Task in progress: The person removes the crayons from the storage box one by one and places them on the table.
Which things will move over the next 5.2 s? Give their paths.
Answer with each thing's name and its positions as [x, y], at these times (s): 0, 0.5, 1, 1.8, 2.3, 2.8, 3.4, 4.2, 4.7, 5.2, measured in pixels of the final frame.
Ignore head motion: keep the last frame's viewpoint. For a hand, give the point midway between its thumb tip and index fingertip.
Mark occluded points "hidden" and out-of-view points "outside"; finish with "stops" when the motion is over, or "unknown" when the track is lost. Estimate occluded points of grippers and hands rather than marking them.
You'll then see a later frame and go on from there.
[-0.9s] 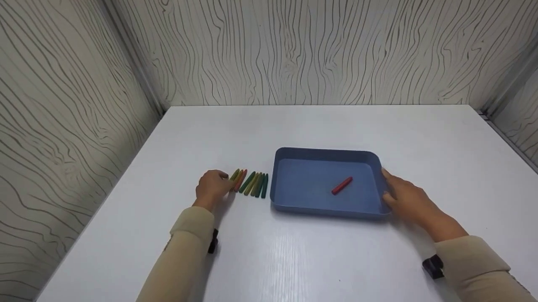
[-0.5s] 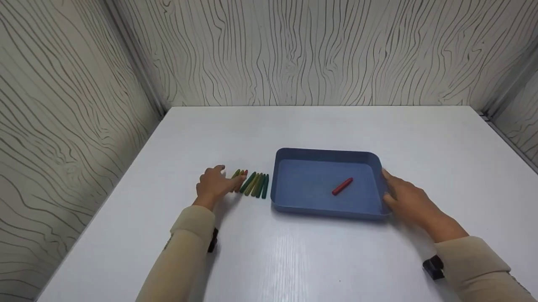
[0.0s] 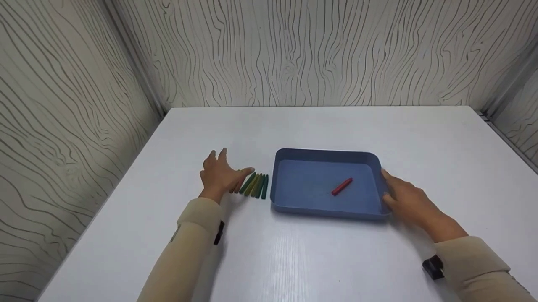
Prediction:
red crayon: [342, 186] [342, 186] [342, 186] [342, 186] [342, 186] [342, 186] [342, 187] [314, 163] [278, 156] [245, 162]
left hand: [245, 165] [272, 158] [303, 162] [342, 179] [347, 188] [346, 193] [345, 196] [317, 174] [281, 167] [249, 174]

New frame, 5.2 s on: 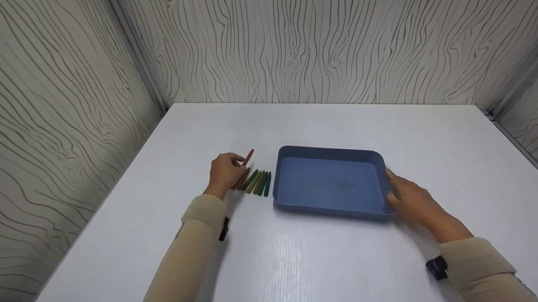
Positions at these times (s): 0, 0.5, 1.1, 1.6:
red crayon: [247, 159] [230, 169] [230, 175] [231, 177]
left hand: [251, 171] [234, 181] [231, 187] unknown

